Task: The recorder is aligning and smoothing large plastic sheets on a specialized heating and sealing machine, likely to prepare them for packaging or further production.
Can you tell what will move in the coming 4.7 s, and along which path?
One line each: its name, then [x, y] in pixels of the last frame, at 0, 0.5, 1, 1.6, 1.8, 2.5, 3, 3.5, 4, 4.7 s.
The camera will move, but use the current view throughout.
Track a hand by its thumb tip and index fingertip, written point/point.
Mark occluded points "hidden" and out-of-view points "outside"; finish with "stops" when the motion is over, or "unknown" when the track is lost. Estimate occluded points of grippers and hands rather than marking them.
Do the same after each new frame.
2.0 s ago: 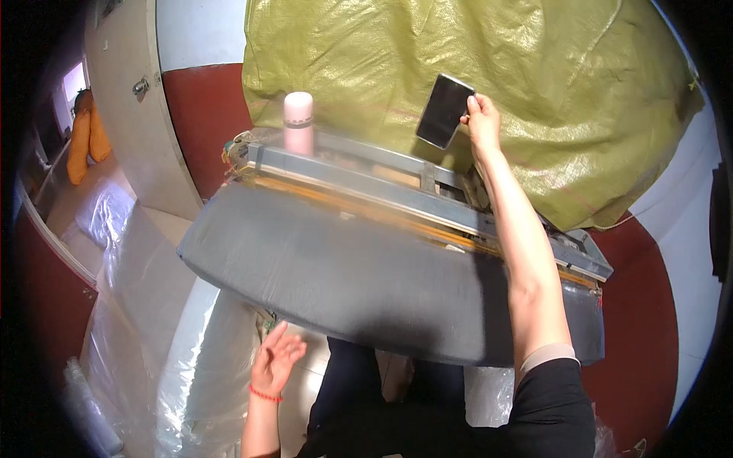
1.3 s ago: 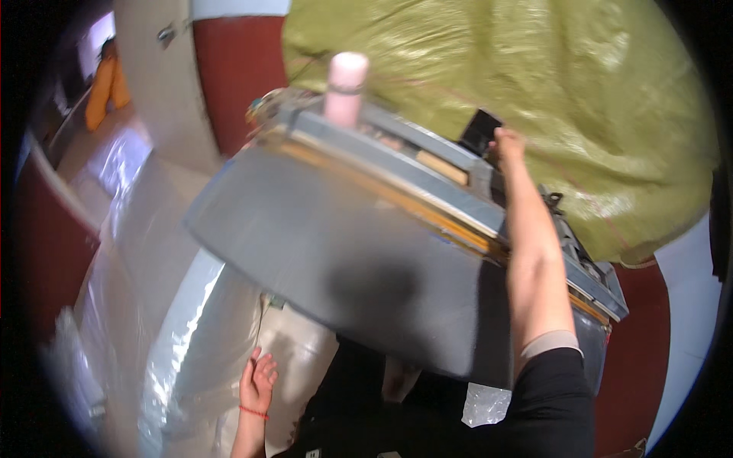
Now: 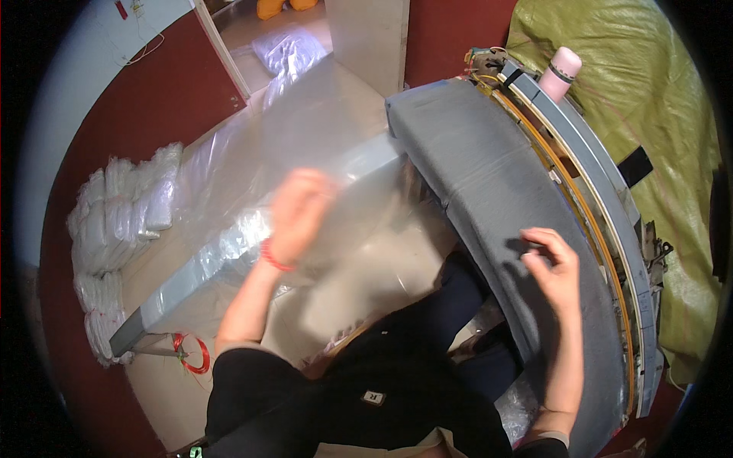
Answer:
long clear plastic sheet: [281, 189] [402, 244] [495, 304] [522, 284] [461, 276] [541, 275] [597, 339] [574, 355] [530, 282] [371, 230]
left hand: [321, 195]/[326, 195] [587, 312]/[582, 301] [389, 119]/[402, 122] [434, 116]/[433, 99] [445, 137]/[451, 122] [383, 105]/[398, 91] [494, 145]/[495, 122] [472, 124]/[471, 103] [463, 117]/[459, 96] [211, 275]/[199, 273]
right hand: [527, 257]/[530, 236] [510, 390]/[514, 381] outside [586, 432]/[584, 431] [589, 438]/[589, 435] [587, 424]/[585, 428] [618, 443]/[616, 445] [589, 428]/[599, 432] [606, 404]/[612, 405] [640, 351]/[652, 346]

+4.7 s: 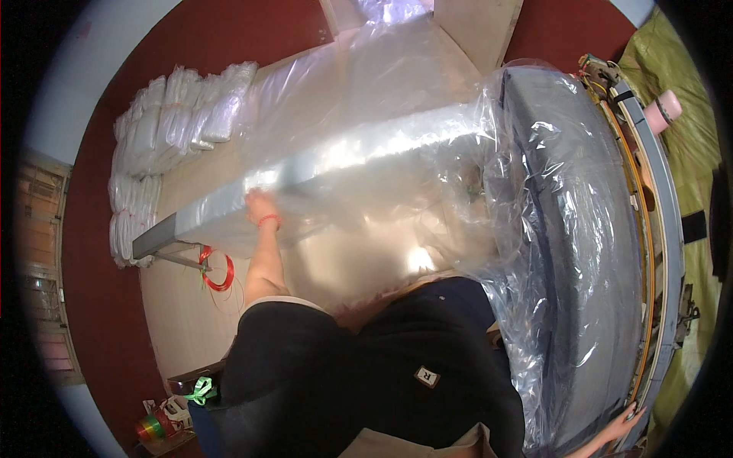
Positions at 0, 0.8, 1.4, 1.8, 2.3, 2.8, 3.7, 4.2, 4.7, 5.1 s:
long clear plastic sheet: [481, 189] [466, 203] [528, 220] [602, 317] [555, 370] [529, 364] [549, 397] [573, 388] stops
left hand: [268, 194]/[256, 189] [222, 182]/[225, 184] [518, 155]/[518, 166] [692, 183]/[691, 187] [628, 189]/[621, 186] [617, 211]/[611, 205] [619, 205]/[610, 200] [616, 191]/[608, 192] [620, 203]/[612, 204] [623, 210]/[617, 211]
right hand: [637, 405]/[647, 406] [636, 403]/[646, 403] [604, 308]/[615, 288] [557, 351]/[566, 335] outside outside outside outside outside outside

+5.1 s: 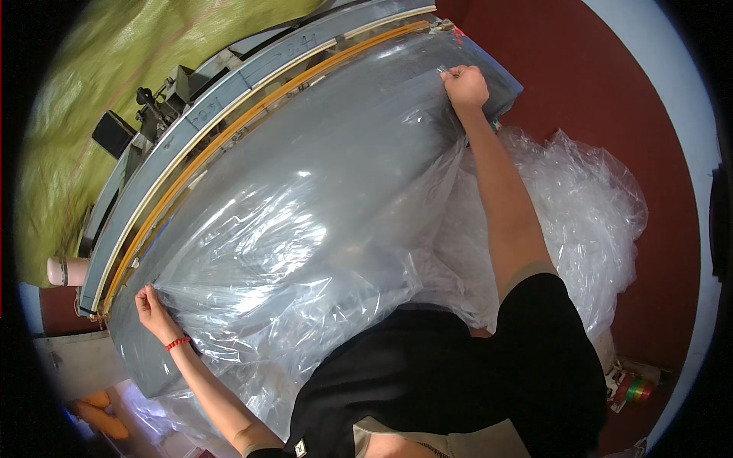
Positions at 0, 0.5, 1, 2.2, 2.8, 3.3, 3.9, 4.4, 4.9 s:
long clear plastic sheet: [321, 229] [260, 304] [215, 320] [248, 305] [253, 244] [271, 219] [254, 232] [224, 303] [212, 338]
left hand: [147, 287]/[152, 291] [161, 370]/[157, 361] [124, 369]/[107, 356] [143, 315]/[139, 314] [103, 323]/[107, 322] [110, 303]/[112, 306] [109, 310]/[112, 306] [121, 320]/[120, 317] [141, 347]/[128, 345]
right hand: [445, 76]/[455, 72] [457, 62]/[461, 58] [478, 55]/[483, 55] [519, 69]/[516, 70] [482, 40]/[481, 39] [429, 27]/[432, 28] [433, 18]/[429, 28] [460, 15]/[467, 6] [174, 276]/[180, 270]

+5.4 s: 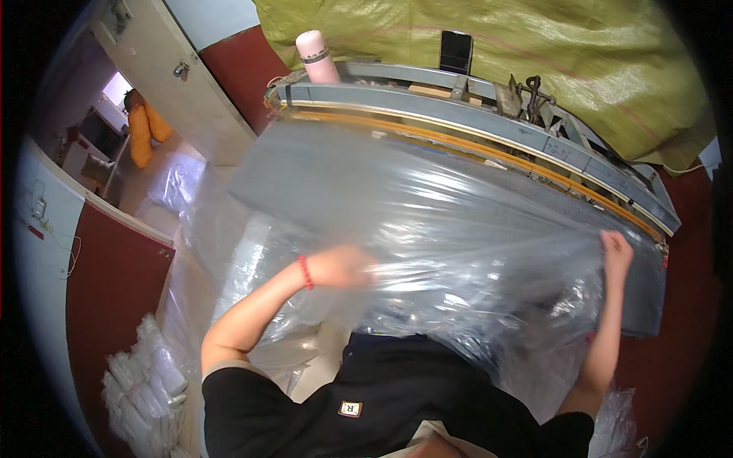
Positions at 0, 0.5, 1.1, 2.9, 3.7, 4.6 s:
long clear plastic sheet: [435, 263] [408, 241] [407, 263] [430, 238] [492, 242] [465, 244]
left hand: [364, 277]/[371, 274] [239, 126]/[234, 112] [350, 181]/[349, 155] [272, 82]/[274, 82] [304, 115]/[304, 122] [301, 131]/[304, 131]
right hand: [605, 236]/[605, 238] [660, 309]/[658, 314] [660, 321]/[658, 323] [682, 297]/[675, 293] [656, 236]/[655, 239] [672, 263]/[672, 262]

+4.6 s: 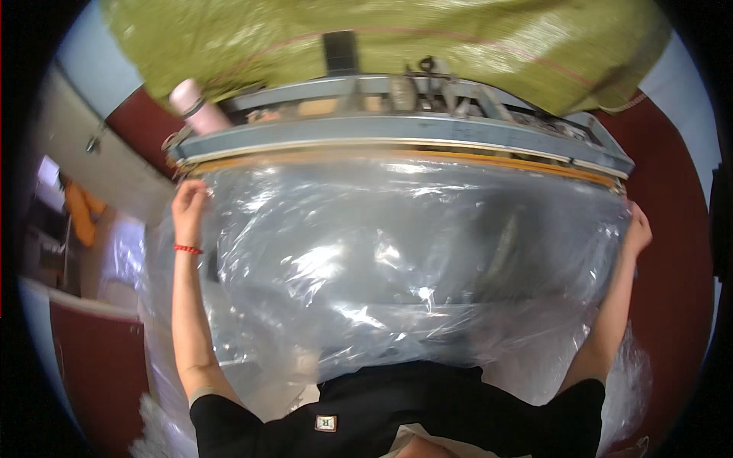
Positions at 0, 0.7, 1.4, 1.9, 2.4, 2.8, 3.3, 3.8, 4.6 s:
long clear plastic sheet: [395, 263] [307, 312] [389, 335] [429, 285] [500, 288] [505, 292] [441, 291] [401, 289] [431, 305]
left hand: [202, 190]/[205, 189] [204, 303]/[205, 297] [189, 313]/[188, 303] [192, 210]/[184, 202] [443, 195]/[445, 193] [608, 283]/[605, 276] [267, 255]/[262, 210] [331, 262]/[324, 225] [320, 232]/[313, 227]
right hand: [636, 206]/[635, 204] [308, 230]/[313, 225] [661, 272]/[658, 273] [630, 239]/[632, 244] [628, 234]/[630, 241] [625, 231]/[627, 236] [624, 228]/[628, 230] [626, 227]/[628, 230] [664, 249]/[662, 245]

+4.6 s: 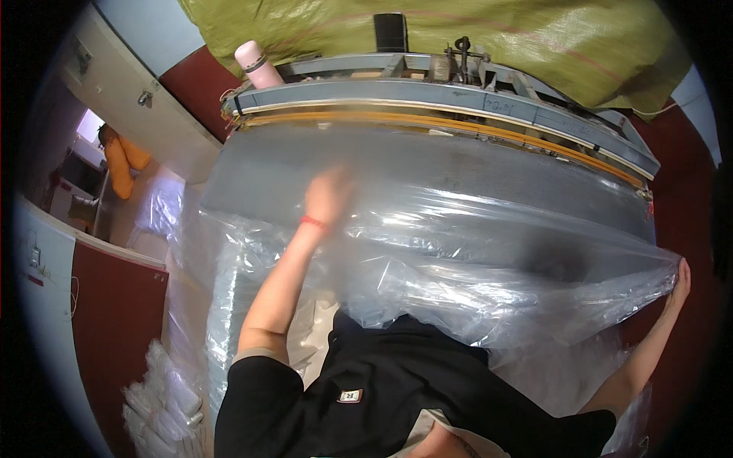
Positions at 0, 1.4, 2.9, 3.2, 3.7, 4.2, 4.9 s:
long clear plastic sheet: [447, 269] [461, 216] [402, 261] [370, 250] [407, 236] [515, 252] [511, 276]
left hand: [352, 184]/[346, 179] [278, 126]/[280, 140] [294, 260]/[299, 261] [162, 210]/[158, 208] [229, 158]/[221, 150] [437, 135]/[436, 138] [448, 329]/[473, 322]
right hand: [683, 260]/[681, 256] [624, 176]/[628, 176] [517, 144]/[511, 145] [629, 199]/[628, 198] [654, 240]/[659, 239] [655, 234]/[651, 238] [652, 230]/[649, 231]

